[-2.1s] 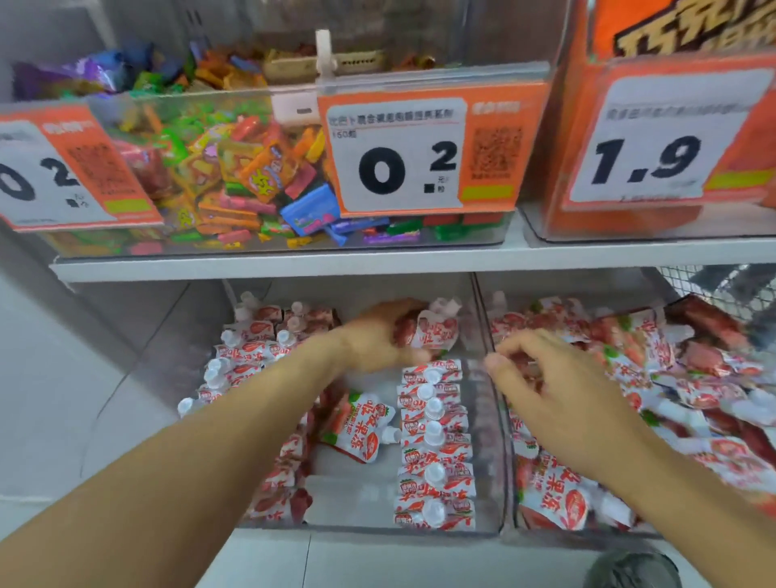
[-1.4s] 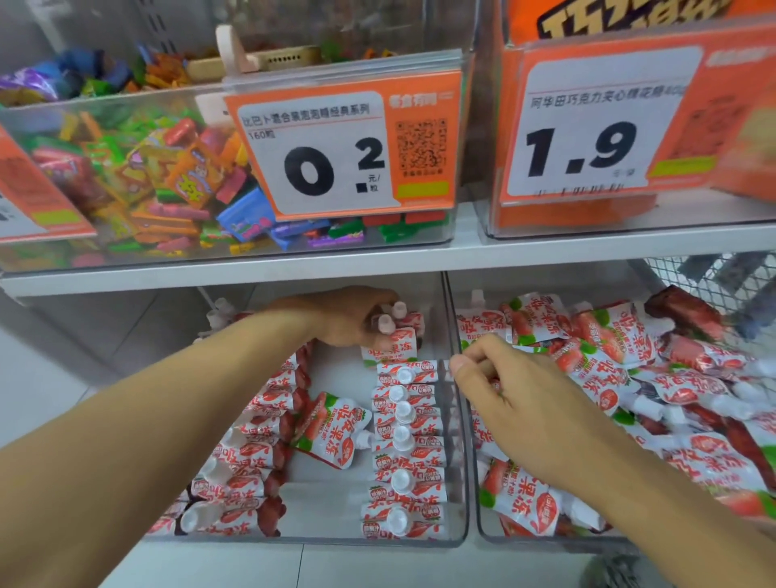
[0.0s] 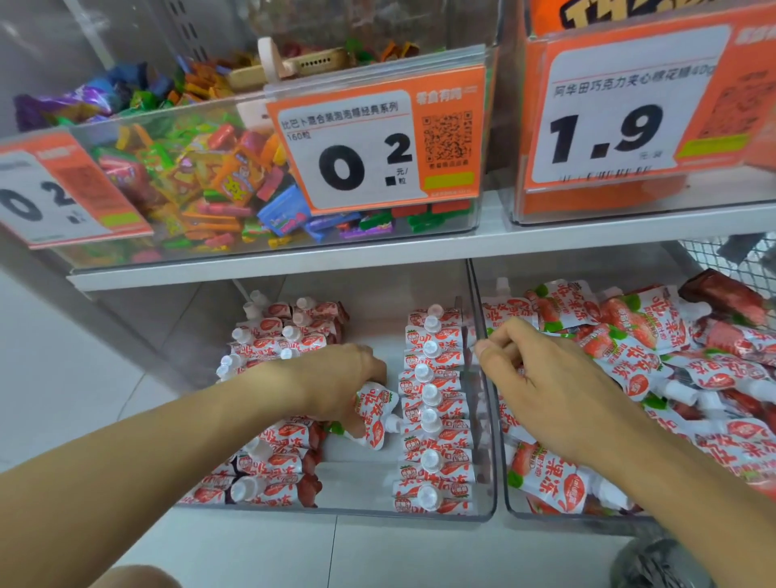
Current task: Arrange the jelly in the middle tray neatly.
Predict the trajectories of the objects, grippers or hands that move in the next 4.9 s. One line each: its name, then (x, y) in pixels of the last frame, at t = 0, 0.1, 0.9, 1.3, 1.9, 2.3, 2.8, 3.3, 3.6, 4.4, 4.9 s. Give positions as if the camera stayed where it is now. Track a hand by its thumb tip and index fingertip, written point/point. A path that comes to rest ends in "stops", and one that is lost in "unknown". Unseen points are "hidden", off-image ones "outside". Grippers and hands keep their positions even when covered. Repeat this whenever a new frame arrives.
red-and-white jelly pouch: (369, 412) (367, 411) (417, 274) (385, 285) (354, 316) (359, 316) (389, 294) (416, 296) (433, 297) stops
left hand: (362, 432)/(381, 386) (354, 420)/(373, 382) (423, 278)/(399, 256) (403, 288)/(378, 276) (374, 302)/(352, 320) (371, 300)/(353, 312) (393, 298)/(384, 282) (398, 288)/(393, 290) (431, 296)/(422, 294) (430, 341)/(438, 351) (631, 441)/(626, 414)
right hand: (477, 338)/(484, 355) (477, 338)/(484, 356) (478, 342)/(486, 358) (472, 343)/(483, 359) (433, 291)/(413, 266) (430, 336)/(417, 313) (425, 309)/(417, 317) (467, 282)/(469, 270) (471, 295)/(473, 296) (477, 312)/(473, 296) (634, 496)/(629, 435)

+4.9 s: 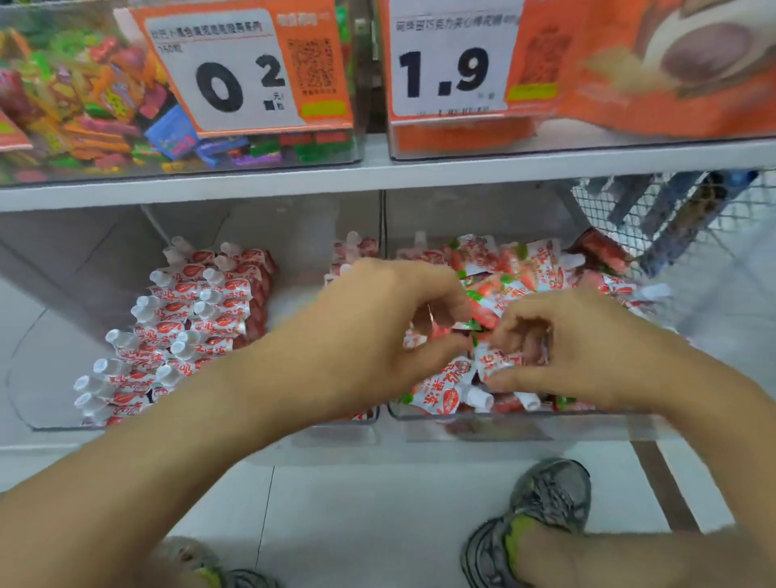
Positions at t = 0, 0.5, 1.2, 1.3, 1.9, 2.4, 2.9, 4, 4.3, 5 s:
red-and-white jelly pouch: (500, 364) (540, 356) (478, 333) (457, 345) (447, 383) (450, 351) (463, 387) hidden hidden hidden
red-and-white jelly pouch: hidden hidden (516, 363) (510, 364) (486, 369) (477, 325) (472, 355) (499, 365) (475, 378) (461, 382)
left hand: (467, 338)/(468, 319) (469, 407)/(494, 362) (497, 315)/(461, 307) (485, 333)/(445, 325) (455, 393)/(438, 393) (457, 347)/(457, 334) (463, 404)/(462, 383) (408, 349)/(400, 286) stops
right hand: (485, 394)/(492, 351) (557, 375)/(518, 341) (498, 318)/(494, 296) (464, 367)/(453, 319) (483, 402)/(447, 356) (468, 323)/(452, 312) (481, 389)/(456, 337) (485, 354)/(496, 353) (423, 372)/(436, 353) (435, 387)/(444, 370)

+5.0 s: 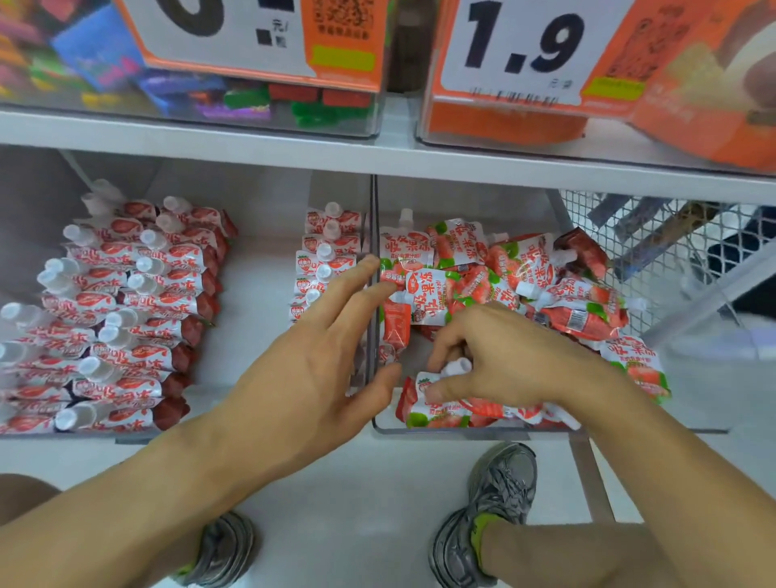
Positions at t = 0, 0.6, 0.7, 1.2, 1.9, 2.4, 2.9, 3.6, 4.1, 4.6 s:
red-and-white jelly pouch: (444, 386) (438, 396) (438, 401) (431, 413) hidden hidden hidden hidden hidden hidden
red-and-white jelly pouch: (436, 411) (496, 396) (503, 394) (468, 401) (429, 386) stops
red-and-white jelly pouch: (395, 325) (395, 325) (395, 325) (395, 325) (408, 342) (400, 334) (433, 309) (421, 357) stops
red-and-white jelly pouch: hidden hidden hidden hidden (521, 396) (521, 396) (521, 396) (529, 393) (534, 392) (570, 318)
left hand: (401, 367)/(395, 282) (442, 412)/(412, 398) (415, 418)/(395, 416) (438, 417)/(427, 388) (404, 392)/(392, 311) (398, 402)/(400, 312) (405, 402)/(398, 313) (405, 393)/(395, 310) (493, 413)/(483, 376) (466, 402)/(455, 383)
right hand: (420, 394)/(428, 373) (503, 452)/(453, 371) (515, 436)/(472, 366) (444, 379)/(459, 419) (409, 357)/(396, 311) (403, 363)/(373, 307) (447, 322)/(453, 315) (435, 378)/(413, 319) (510, 411)/(509, 359) (532, 351)/(527, 287)

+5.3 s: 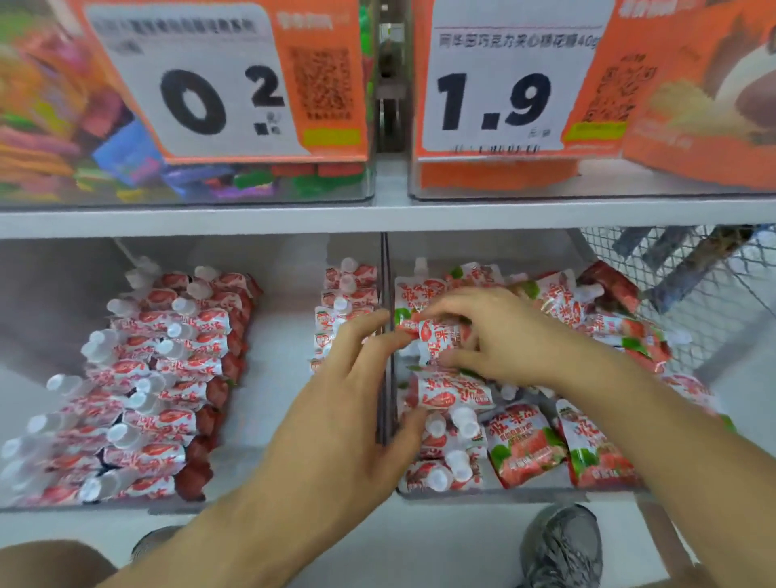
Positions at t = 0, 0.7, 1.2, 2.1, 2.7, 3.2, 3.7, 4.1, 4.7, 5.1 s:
red-and-white jelly pouch: (439, 337) (457, 335) (426, 363) (420, 325) (298, 381) (281, 389) (294, 399) (320, 383) (311, 378) (316, 367)
red-and-white jelly pouch: (451, 390) (451, 390) (451, 390) (568, 373) (341, 421) (316, 419) (331, 427) (353, 407) (346, 404) (353, 387)
red-and-white jelly pouch: hidden hidden hidden hidden (464, 363) (447, 357) (579, 280) (616, 297) stops
red-and-white jelly pouch: (420, 297) (420, 297) (420, 297) (420, 297) (420, 297) (420, 297) (420, 297) (446, 339) (434, 372) (432, 387)
left hand: (433, 416)/(420, 337) (431, 416)/(423, 345) (435, 416)/(423, 346) (445, 319)/(432, 319) (366, 404)/(359, 347) (343, 399)/(340, 361) (365, 400)/(355, 364) (376, 403)/(377, 374) (367, 386)/(362, 368) (374, 367)/(375, 354)
right hand: (431, 361)/(415, 315) (465, 354)/(492, 333) (462, 413)/(418, 335) (575, 384)/(559, 322) (452, 324)/(454, 311) (436, 373)/(460, 338) (549, 280)/(559, 245) (435, 345)/(439, 277) (420, 374)/(430, 356) (446, 393)/(409, 367)

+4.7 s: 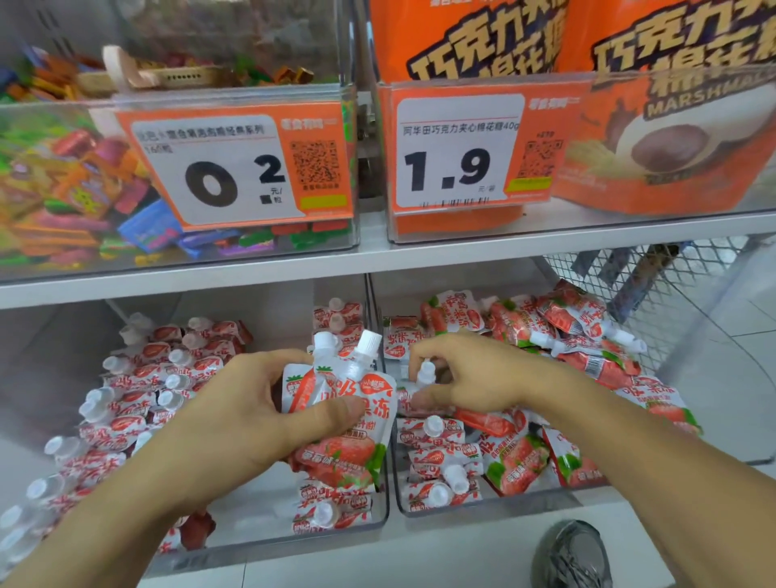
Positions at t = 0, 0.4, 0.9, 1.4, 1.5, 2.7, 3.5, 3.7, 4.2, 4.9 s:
red-and-white jelly pouch: (315, 406) (319, 397) (351, 351) (382, 354) (370, 347) (428, 407) stops
red-and-white jelly pouch: (349, 427) (354, 411) (376, 371) (453, 359) (468, 322) (422, 384) stops
red-and-white jelly pouch: (424, 394) (423, 409) (425, 407) (425, 407) (425, 407) (418, 356) stops
red-and-white jelly pouch: (403, 338) (403, 338) (403, 338) (403, 338) (403, 338) (403, 338) (398, 330) (401, 334) (401, 329) (431, 336)
left hand: (367, 408)/(359, 394) (372, 390)/(370, 380) (422, 408)/(390, 342) (403, 373)/(402, 323) (383, 361)/(386, 320) (406, 383)/(386, 322) (406, 383)/(388, 330) (405, 384)/(388, 331) (405, 383)/(383, 325) (406, 381)/(383, 323)
right hand: (412, 400)/(419, 381) (437, 415)/(401, 394) (420, 410)/(400, 314) (454, 370)/(446, 317) (467, 336)/(470, 296) (420, 355)/(411, 343) (395, 354)/(389, 304) (399, 352)/(394, 316) (408, 350)/(389, 300) (419, 369)/(411, 323)

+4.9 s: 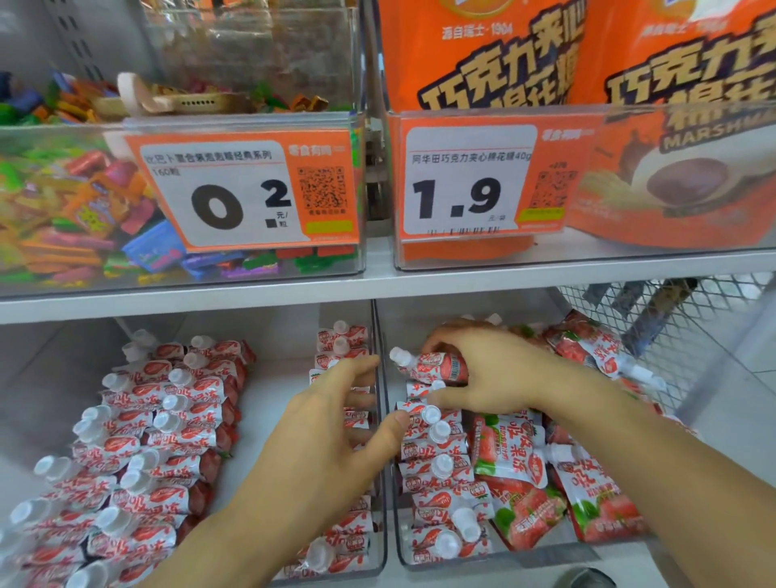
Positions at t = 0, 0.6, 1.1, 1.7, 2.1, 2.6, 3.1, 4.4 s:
red-and-white jelly pouch: (436, 367) (413, 371) stops
red-and-white jelly pouch: (455, 333) (455, 333) (455, 333) (457, 338) (458, 341) (459, 345) (415, 353) (418, 358)
red-and-white jelly pouch: (524, 338) (524, 338) (524, 338) (524, 338) (524, 338) (524, 338) (524, 338) (464, 352)
right hand: (424, 398)/(417, 349) (417, 365)/(418, 357) (414, 380)/(425, 374) (390, 336)/(388, 346) (396, 361)/(399, 371) (449, 361)/(470, 327) (417, 350)/(410, 344) (464, 353)/(468, 348)

